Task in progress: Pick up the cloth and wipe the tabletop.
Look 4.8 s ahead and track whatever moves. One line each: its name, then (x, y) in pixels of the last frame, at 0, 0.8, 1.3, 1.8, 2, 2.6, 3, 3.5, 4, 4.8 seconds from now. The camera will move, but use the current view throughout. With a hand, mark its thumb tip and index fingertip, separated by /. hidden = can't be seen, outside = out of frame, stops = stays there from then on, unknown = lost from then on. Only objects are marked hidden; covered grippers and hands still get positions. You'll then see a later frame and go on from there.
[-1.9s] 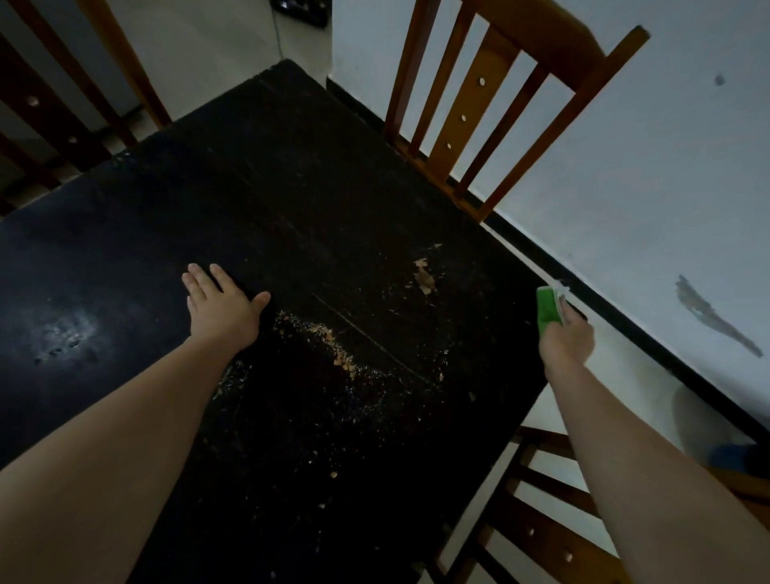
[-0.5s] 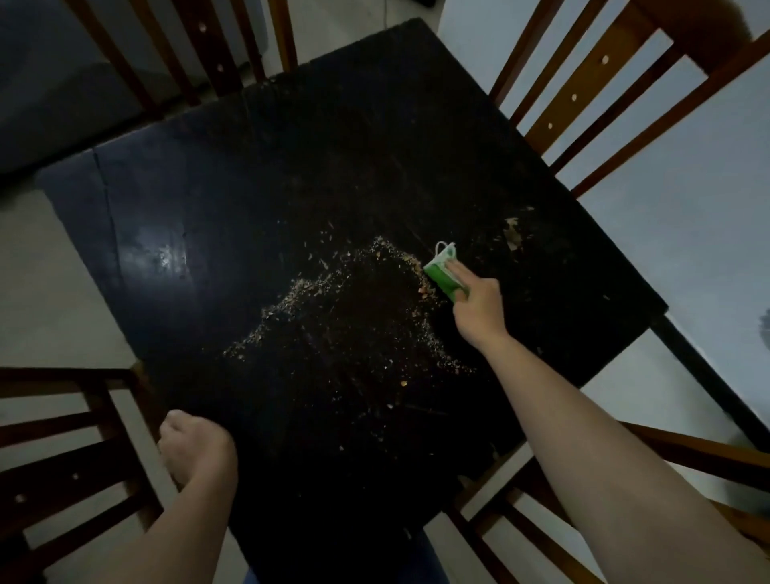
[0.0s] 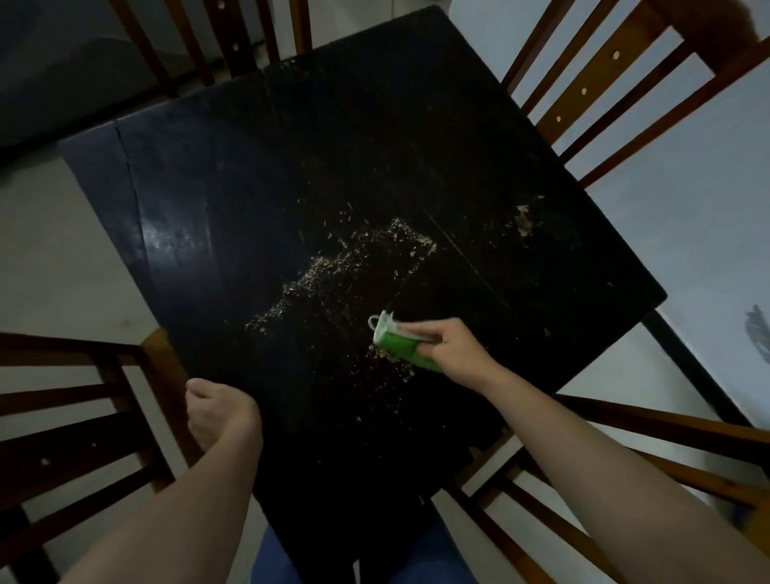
green folded cloth: (402, 342) (402, 240) (403, 286) (386, 204) (346, 231) (367, 282) (299, 244) (312, 367) (237, 274) (295, 408)
pile of crumbs: (355, 283) (358, 318) (354, 313) (354, 313) (354, 314) (358, 352) stops
left hand: (183, 385)/(197, 386) (183, 384)/(202, 389) (185, 382)/(206, 383) (186, 382)/(207, 388) (185, 382)/(202, 390) (197, 345)/(154, 335) (208, 339)/(153, 333) (209, 337)/(154, 333) (209, 336)/(154, 331) (225, 363)/(172, 348)
right hand: (417, 348)/(396, 324) (422, 253)/(402, 227) (416, 292)/(400, 265) (404, 216)/(391, 190) (370, 244)/(345, 218) (380, 285)/(360, 260) (324, 251)/(293, 234) (337, 354)/(302, 360) (258, 275)/(232, 259) (324, 405)/(292, 391)

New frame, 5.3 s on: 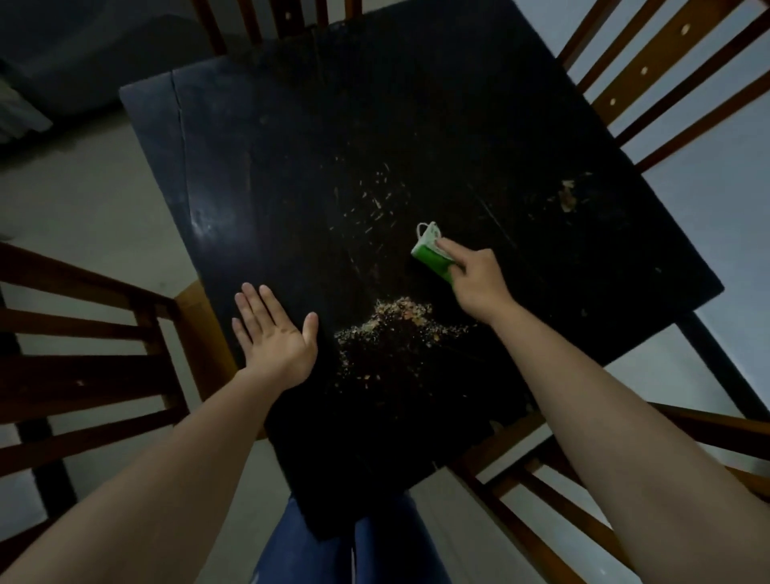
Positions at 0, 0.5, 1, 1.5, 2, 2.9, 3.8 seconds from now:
green folded cloth: (433, 254) (386, 330) (597, 280) (695, 278) (568, 286) (581, 341) (540, 329)
pile of crumbs: (397, 319) (380, 349) (389, 354) stops
left hand: (313, 311)/(259, 287) (316, 314)/(260, 287) (406, 258)/(370, 222) (448, 250)/(404, 212) (451, 249)/(406, 212) (278, 325)/(253, 296) (284, 338)/(250, 308)
right hand: (451, 269)/(436, 241) (411, 338)/(386, 310) (607, 291)/(612, 263) (696, 280)/(708, 269) (579, 310)/(576, 273) (587, 370)/(589, 333) (557, 343)/(561, 312)

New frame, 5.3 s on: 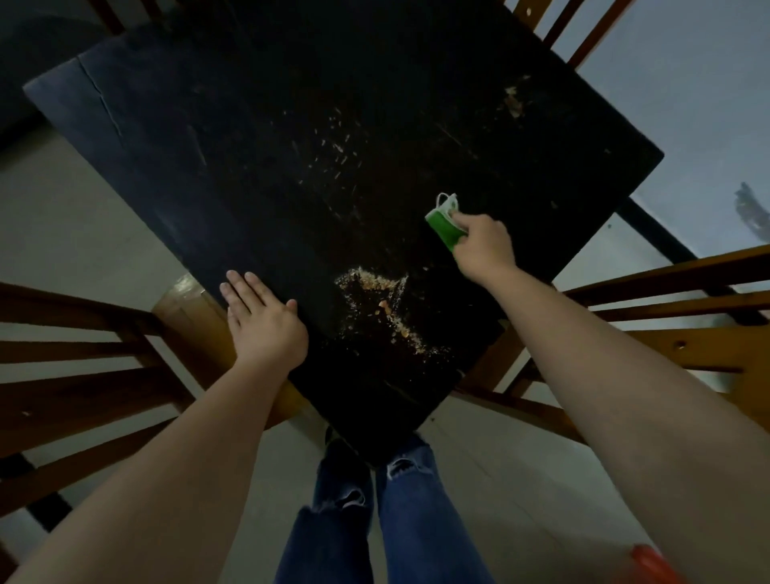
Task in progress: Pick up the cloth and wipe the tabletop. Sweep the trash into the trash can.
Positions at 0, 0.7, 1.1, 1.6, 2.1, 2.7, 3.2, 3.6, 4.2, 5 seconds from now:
green folded cloth: (445, 225) (379, 350) (405, 243) (332, 316) (419, 311) (401, 355) (338, 332) (328, 393) (475, 412) outside
pile of crumbs: (383, 301) (356, 302) (368, 344) (376, 356) (380, 383) (374, 384) (367, 396) hidden hidden hidden
left hand: (288, 296)/(244, 274) (289, 297)/(243, 273) (289, 295)/(244, 274) (289, 298)/(244, 273) (293, 313)/(249, 280) (295, 325)/(259, 289) (276, 332)/(262, 288) (272, 342)/(259, 288) (417, 387)/(417, 341) outside
right hand: (462, 241)/(451, 208) (406, 352)/(373, 332) (420, 252)/(407, 225) (366, 314)/(324, 298) (435, 319)/(418, 294) (419, 380)/(408, 345) (366, 341)/(339, 319) (363, 385)/(323, 377) (492, 430)/(484, 392) outside

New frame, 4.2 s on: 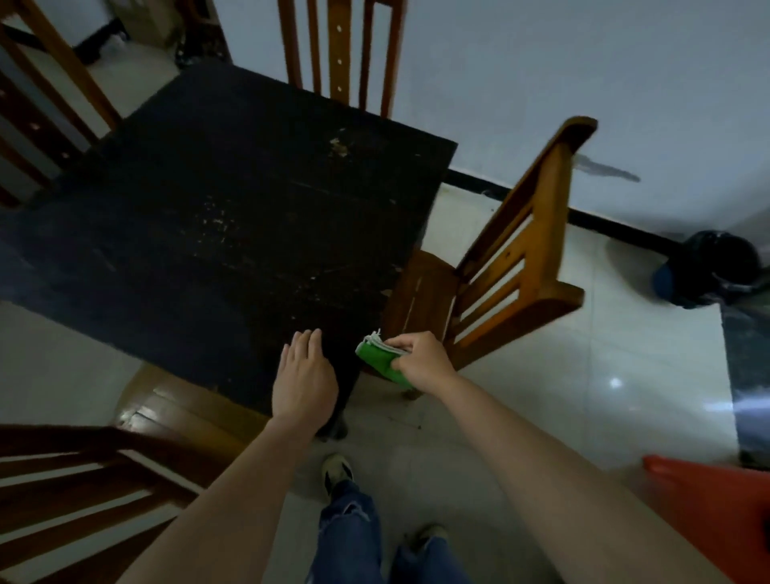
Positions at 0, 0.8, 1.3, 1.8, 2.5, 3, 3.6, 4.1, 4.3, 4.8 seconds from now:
green folded cloth: (381, 358) (686, 400) outside outside outside outside outside outside outside (644, 303)
trash can with black liner: (710, 269) (710, 269) (710, 269) (710, 269) (710, 269) (704, 272) (749, 240) (715, 258) (689, 275) (592, 364)
left hand: (322, 351)/(314, 322) (646, 375)/(636, 354) (756, 272)/(744, 266) outside outside/(765, 249) (715, 271)/(710, 274) (768, 229)/(768, 230) (752, 253)/(741, 258) (730, 277)/(722, 282) (640, 389)/(637, 391)
right hand: (396, 363)/(384, 342) (710, 404)/(685, 389) outside outside outside outside outside outside outside (646, 313)/(644, 303)

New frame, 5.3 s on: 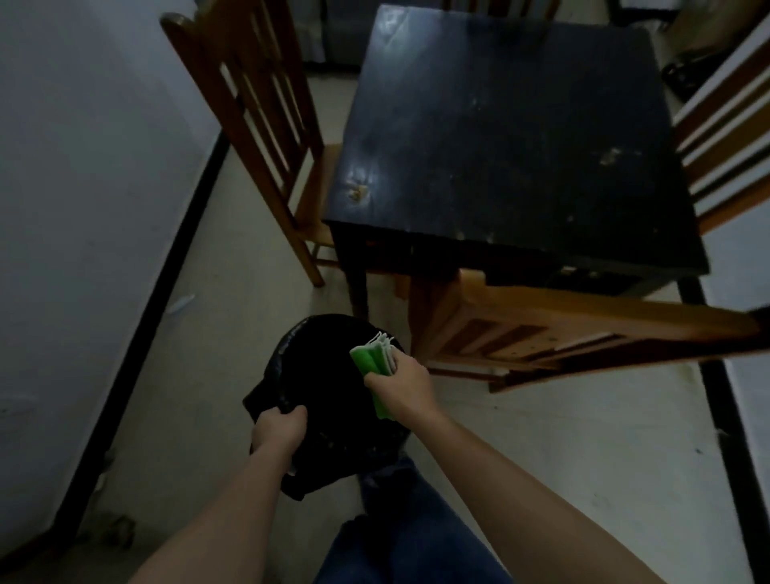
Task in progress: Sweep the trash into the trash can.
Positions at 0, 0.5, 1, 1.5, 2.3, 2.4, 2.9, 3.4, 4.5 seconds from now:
green folded cloth: (375, 367) (361, 267) (364, 218) (395, 171) (324, 175) (355, 171) (284, 224) (314, 325) outside
trash can with black liner: (330, 397) (301, 318) (261, 260) (264, 248) (263, 233) (264, 237) (256, 250) (281, 323) outside
left hand: (299, 409)/(294, 416) (256, 318)/(250, 323) (216, 241)/(215, 250) (220, 223)/(217, 235) (223, 218)/(217, 223) (223, 220)/(221, 228) (213, 230)/(211, 233) (244, 288)/(243, 285) outside
right hand: (369, 377)/(373, 370) (348, 267)/(357, 261) (358, 208)/(375, 217) (397, 177)/(405, 174) (325, 175)/(332, 170) (356, 176)/(357, 173) (281, 221)/(290, 227) (309, 323)/(317, 335) outside

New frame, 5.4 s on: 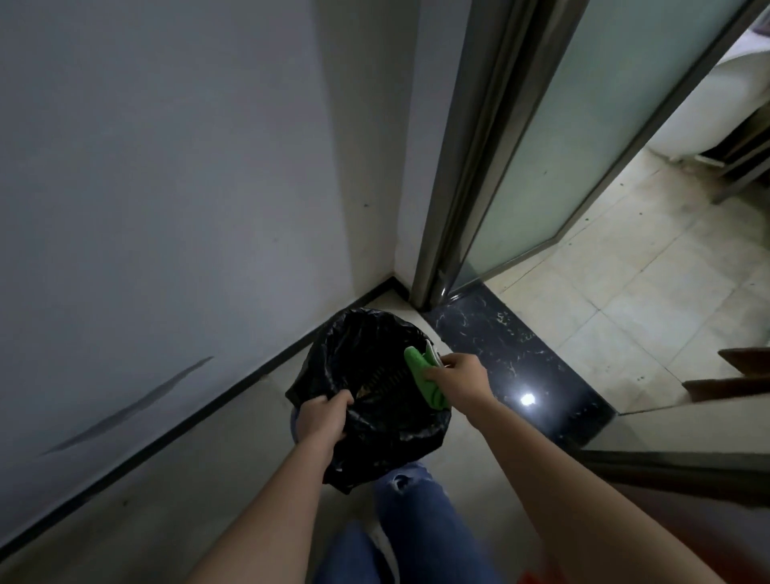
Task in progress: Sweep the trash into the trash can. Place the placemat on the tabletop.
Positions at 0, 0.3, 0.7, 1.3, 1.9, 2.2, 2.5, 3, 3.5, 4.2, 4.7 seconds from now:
green folded cloth: (426, 373) (424, 314) (415, 319) (396, 315) (404, 296) (428, 338) (469, 455) outside outside outside outside
trash can with black liner: (371, 391) (382, 339) (386, 333) (381, 336) (374, 323) stops
left hand: (350, 399)/(350, 409) (366, 332)/(367, 339) (366, 335)/(364, 335) (354, 338)/(343, 338) (373, 296)/(361, 293) (399, 323)/(399, 323) (425, 433)/(419, 451) outside outside outside outside
right hand: (425, 370)/(431, 373) (426, 308)/(430, 317) (418, 319)/(418, 323) (394, 318)/(402, 319) (397, 305)/(415, 299) (418, 352)/(442, 342) (449, 471)/(478, 453) outside outside outside outside

